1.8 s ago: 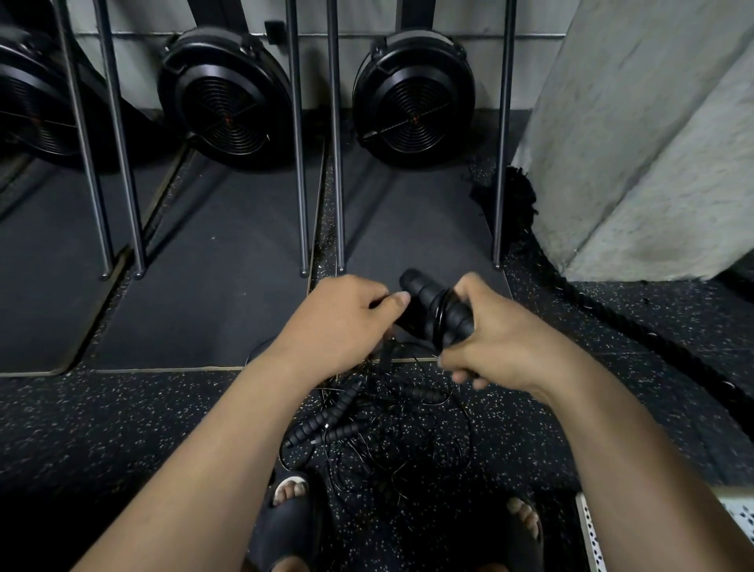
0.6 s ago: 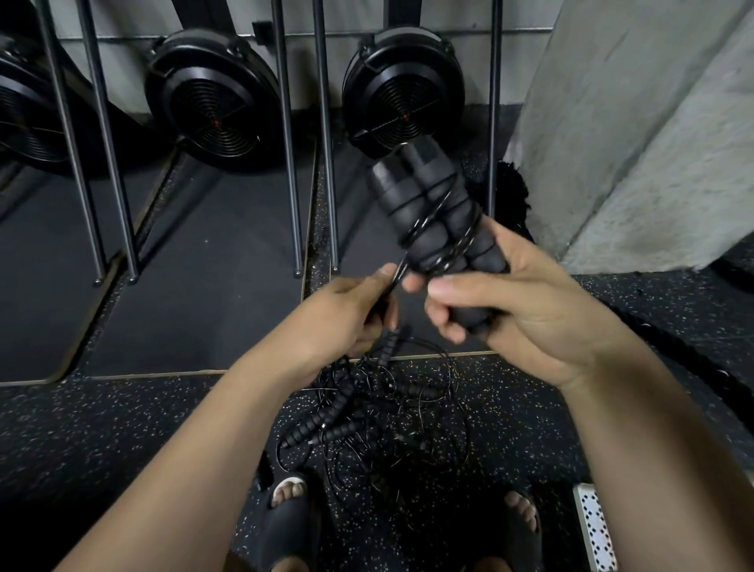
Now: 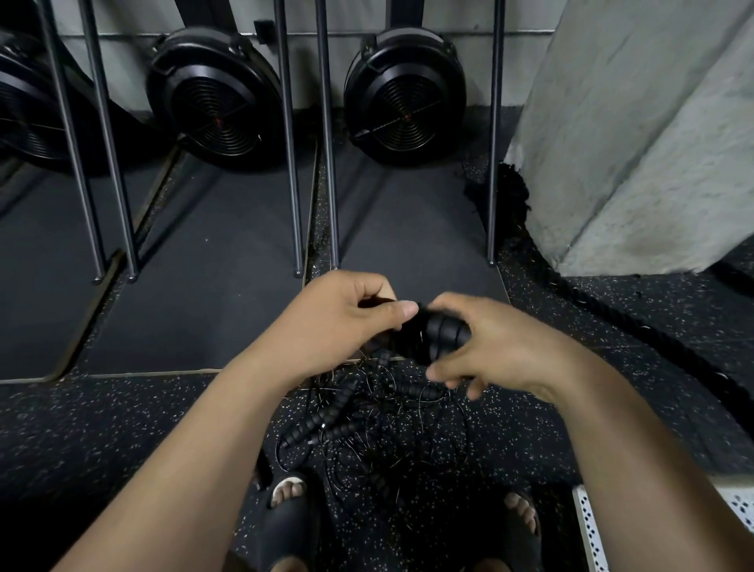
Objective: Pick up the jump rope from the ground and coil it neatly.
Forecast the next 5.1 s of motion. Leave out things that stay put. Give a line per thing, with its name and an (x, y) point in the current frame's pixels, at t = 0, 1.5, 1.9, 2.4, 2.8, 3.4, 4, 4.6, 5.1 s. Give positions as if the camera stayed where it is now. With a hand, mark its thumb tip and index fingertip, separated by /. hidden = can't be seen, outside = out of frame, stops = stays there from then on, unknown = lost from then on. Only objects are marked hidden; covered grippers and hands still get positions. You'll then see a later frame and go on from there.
black jump rope with foam handles: (418, 334) (422, 319) (374, 415) (414, 243) (435, 267) (375, 402) (389, 261) (432, 253) (381, 336)
left hand: (412, 304)/(391, 327) (424, 326)/(393, 348) (418, 299)/(385, 337) (393, 273)/(394, 324) (419, 325)/(390, 352) (427, 355)/(383, 348) (370, 306)/(369, 330) (425, 316)/(395, 345) (399, 299)/(382, 301)
right hand: (434, 377)/(421, 329) (440, 370)/(438, 321) (430, 457)/(381, 384) (428, 299)/(424, 264) (428, 308)/(460, 270) (412, 431)/(396, 390) (441, 285)/(417, 271) (448, 274)/(461, 249) (415, 338)/(401, 321)

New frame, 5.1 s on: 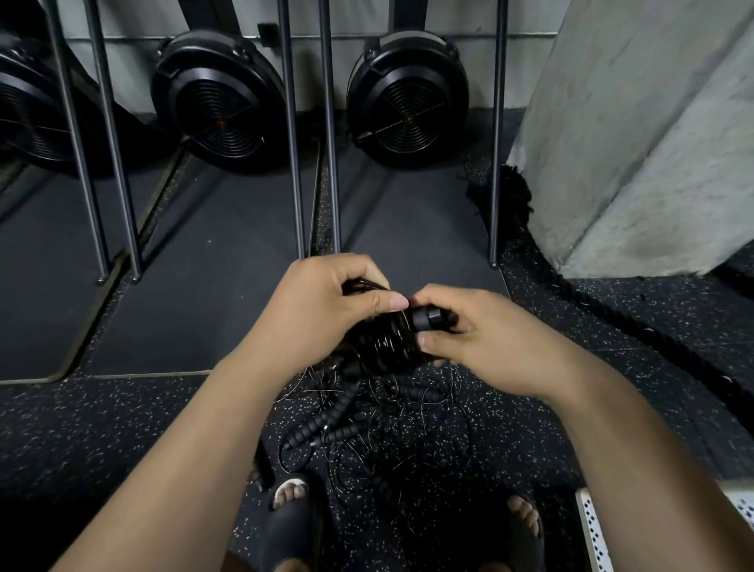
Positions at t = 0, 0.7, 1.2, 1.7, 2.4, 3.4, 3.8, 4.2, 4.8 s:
black jump rope with foam handles: (386, 337) (415, 226) (420, 253) (423, 237) (392, 240) (464, 225) (468, 211) (459, 213) (433, 231)
left hand: (404, 301)/(387, 303) (402, 268)/(406, 299) (407, 297)/(417, 325) (411, 276)/(420, 279) (403, 238)/(408, 305) (396, 263)/(409, 288) (391, 264)/(400, 287) (385, 274)/(392, 291) (382, 277)/(398, 299)
right hand: (420, 340)/(406, 323) (462, 256)/(434, 237) (425, 295)/(461, 263) (427, 287)/(459, 242) (413, 283)/(404, 266) (434, 251)/(443, 233) (438, 240)/(469, 229) (416, 259)/(473, 226) (402, 275)/(459, 237)

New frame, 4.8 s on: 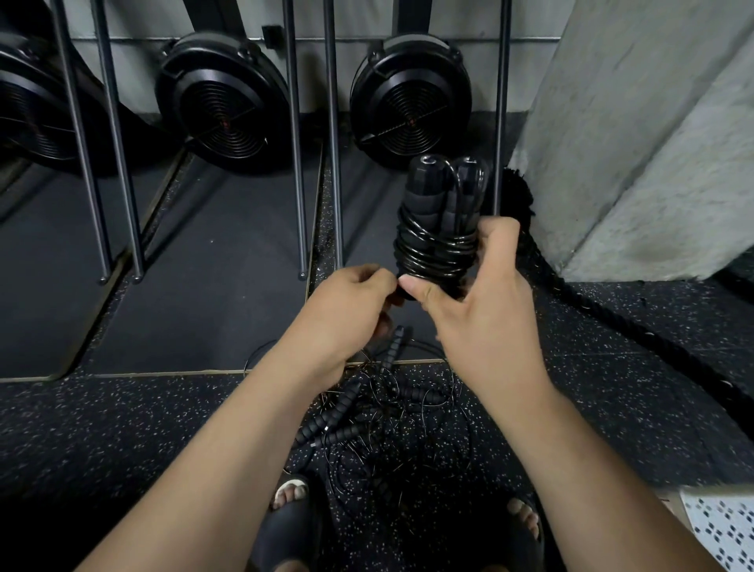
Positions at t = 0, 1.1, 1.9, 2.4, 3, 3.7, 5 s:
black jump rope with foam handles: (438, 233) (464, 242) (396, 286) (369, 286) (361, 274) (367, 278) (354, 273)
left hand: (387, 279)/(403, 300) (413, 248)/(401, 275) (393, 222)/(399, 277) (363, 211)/(376, 247) (341, 204)/(350, 230) (349, 204)/(361, 234) (334, 200)/(342, 230)
right hand: (407, 277)/(465, 240) (428, 265)/(443, 258) (379, 335)/(399, 301) (393, 314)/(393, 322) (393, 290)/(401, 300) (409, 289)/(414, 241) (435, 286)/(415, 267)

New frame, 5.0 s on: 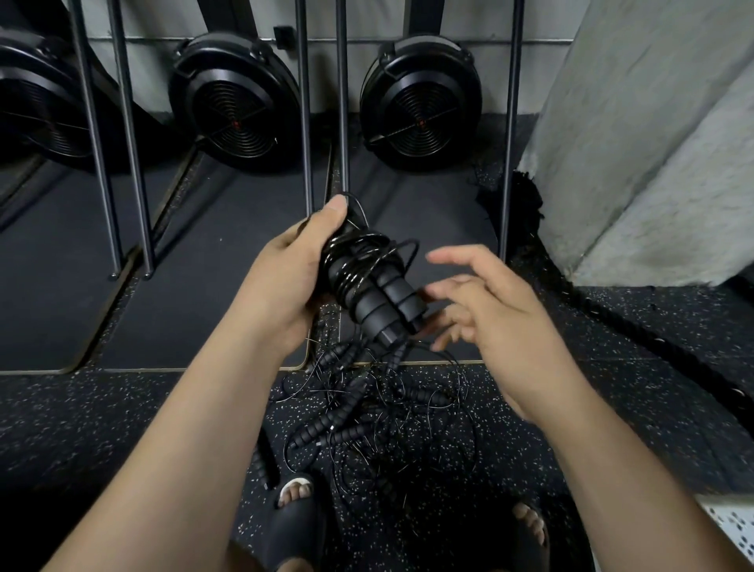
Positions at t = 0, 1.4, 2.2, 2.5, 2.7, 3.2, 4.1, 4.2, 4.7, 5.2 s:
black jump rope with foam handles: (368, 274) (459, 245) (476, 219) (500, 220) (465, 245) (436, 260) (473, 262) (465, 272) (387, 373) (458, 239)
left hand: (349, 201)/(356, 231) (398, 325)/(404, 325) (361, 323)/(366, 335) (380, 370)/(377, 372) (410, 359)/(392, 347) (453, 332)/(412, 248) (458, 323)/(433, 355) (447, 309)/(427, 340) (413, 306)/(375, 316) (447, 284)/(456, 331)
right hand: (448, 288)/(429, 269) (462, 279)/(470, 285) (520, 240)/(482, 250) (535, 236)/(506, 244) (500, 256)/(476, 267) (472, 271)/(458, 287) (487, 281)/(505, 233) (475, 294)/(492, 240) (438, 393)/(425, 351) (505, 270)/(502, 257)

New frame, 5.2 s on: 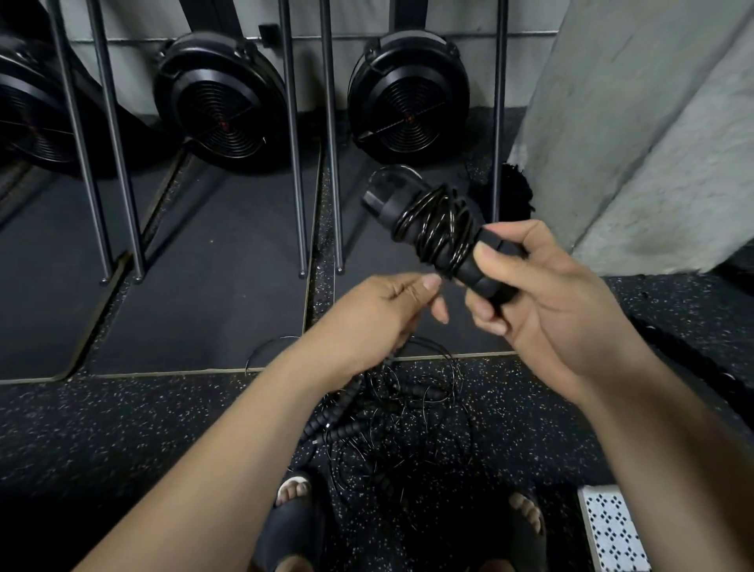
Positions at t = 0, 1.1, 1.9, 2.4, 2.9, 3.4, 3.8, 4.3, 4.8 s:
black jump rope with foam handles: (438, 230) (358, 363) (431, 292) (474, 246) (505, 234) (484, 229) (450, 246) (407, 277) (435, 265)
left hand: (430, 276)/(440, 323) (388, 304)/(367, 303) (387, 325)/(394, 339) (419, 277)/(410, 307) (422, 289)/(427, 298) (400, 278)/(418, 280) (364, 245)/(382, 256) (350, 232)/(365, 257) (369, 235)/(369, 220)
right hand: (483, 259)/(482, 246) (420, 363)/(401, 332) (425, 361)/(445, 289) (441, 292)/(455, 248) (471, 252)/(467, 244) (438, 267)/(482, 228) (413, 283)/(441, 250) (386, 327)/(393, 277) (414, 299)/(406, 310)

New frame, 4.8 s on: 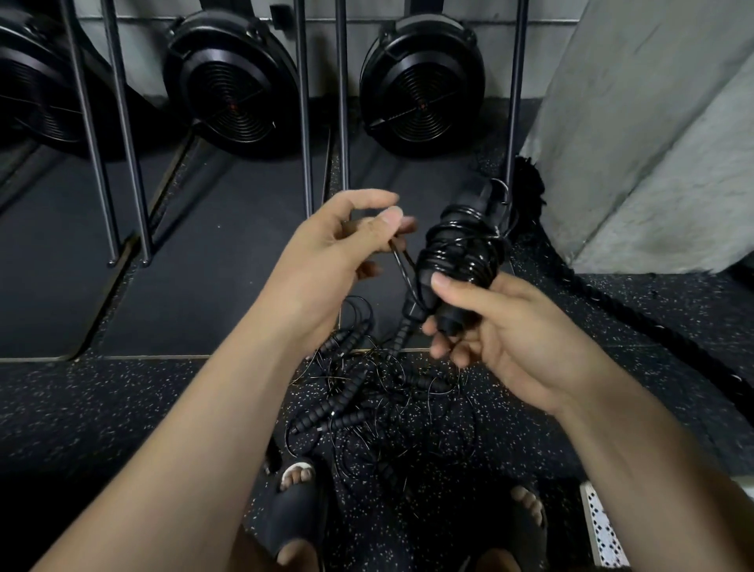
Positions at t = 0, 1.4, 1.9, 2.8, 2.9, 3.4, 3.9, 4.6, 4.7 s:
black jump rope with foam handles: (459, 254) (455, 255) (430, 254) (389, 299) (389, 295) (381, 279) (462, 334) outside outside
left hand: (393, 220)/(391, 206) (438, 238)/(405, 236) (385, 226)/(385, 239) (407, 236)/(392, 265) (400, 233)/(387, 258) (384, 210)/(383, 231) (486, 230)/(465, 261) outside outside
right hand: (437, 288)/(427, 299) (417, 297)/(427, 300) (430, 294)/(409, 304) (402, 328)/(424, 260) (407, 315)/(421, 267) (414, 307)/(390, 326) (468, 299)/(443, 299) outside outside

